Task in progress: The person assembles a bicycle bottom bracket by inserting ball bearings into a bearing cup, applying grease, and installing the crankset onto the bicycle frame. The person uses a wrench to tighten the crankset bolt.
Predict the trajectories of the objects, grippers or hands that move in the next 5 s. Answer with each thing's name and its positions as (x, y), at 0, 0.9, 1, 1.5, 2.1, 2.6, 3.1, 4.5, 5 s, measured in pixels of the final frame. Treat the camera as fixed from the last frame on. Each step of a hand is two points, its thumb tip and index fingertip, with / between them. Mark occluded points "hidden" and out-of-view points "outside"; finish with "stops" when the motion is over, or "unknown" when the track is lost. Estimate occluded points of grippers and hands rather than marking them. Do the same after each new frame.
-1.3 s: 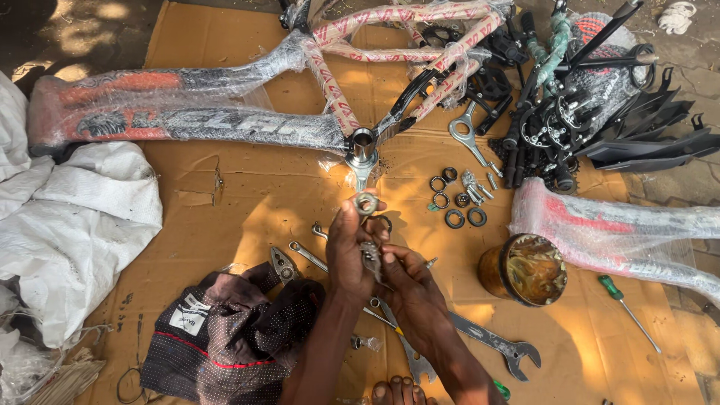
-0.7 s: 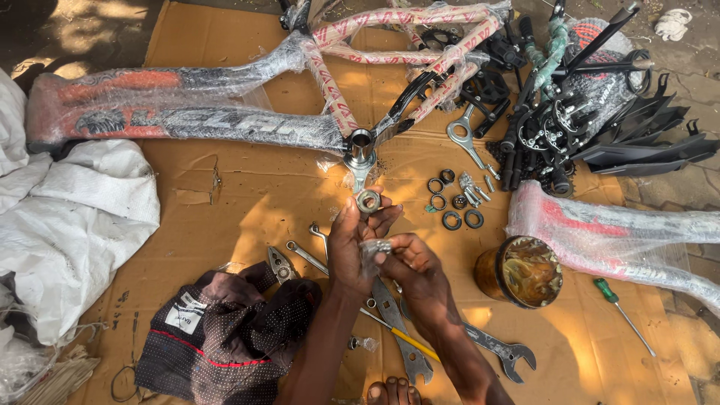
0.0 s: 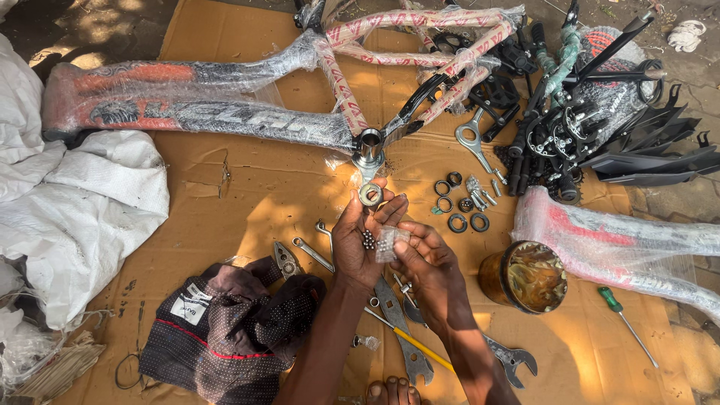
metal bearing cup: (370, 195) (370, 208) (375, 208) (412, 203) (387, 210) (391, 213) (390, 215) (386, 228) (393, 220)
small clear plastic bag: (389, 243) (440, 220) stops
bunch of steel ball bearings: (368, 240) (359, 252) (362, 253) (397, 251) hidden hidden (418, 222) (420, 234) (411, 231)
left hand: (350, 196)/(380, 183) (350, 207)/(369, 206) (354, 207)/(373, 206) (397, 205)/(404, 207) (367, 204)/(381, 208) (374, 210)/(388, 212) (372, 206)/(385, 213) (372, 210)/(381, 219) (378, 212)/(392, 219)
right hand: (400, 247)/(397, 228) (437, 227)/(448, 217) (444, 229)/(460, 220) (401, 228)/(386, 224) (422, 221)/(410, 211) (407, 225)/(401, 211) (427, 229)/(414, 212) (432, 230)/(416, 219) (424, 236)/(408, 219)

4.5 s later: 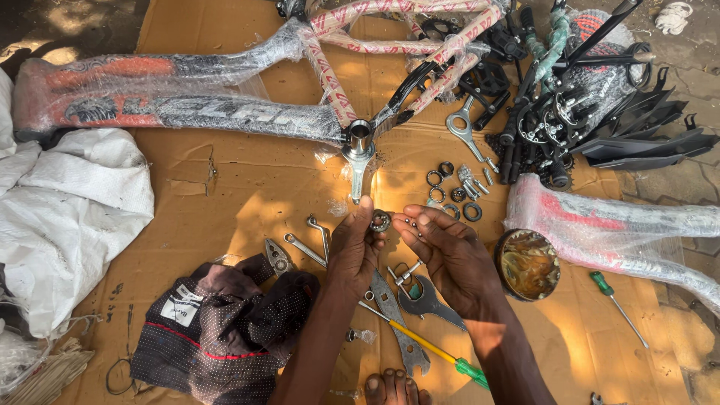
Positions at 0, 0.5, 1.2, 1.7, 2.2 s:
bunch of steel ball bearings: (413, 226) (404, 222) (388, 219) (379, 214) (386, 220)
left hand: (363, 203)/(373, 212) (370, 205)/(384, 211) (373, 211)/(390, 212) (361, 212)/(376, 215) (369, 211)/(379, 216)
right hand: (425, 221)/(408, 211) (417, 228)/(401, 211) (400, 233)/(394, 214) (405, 244)/(394, 222) (414, 233)/(404, 218)

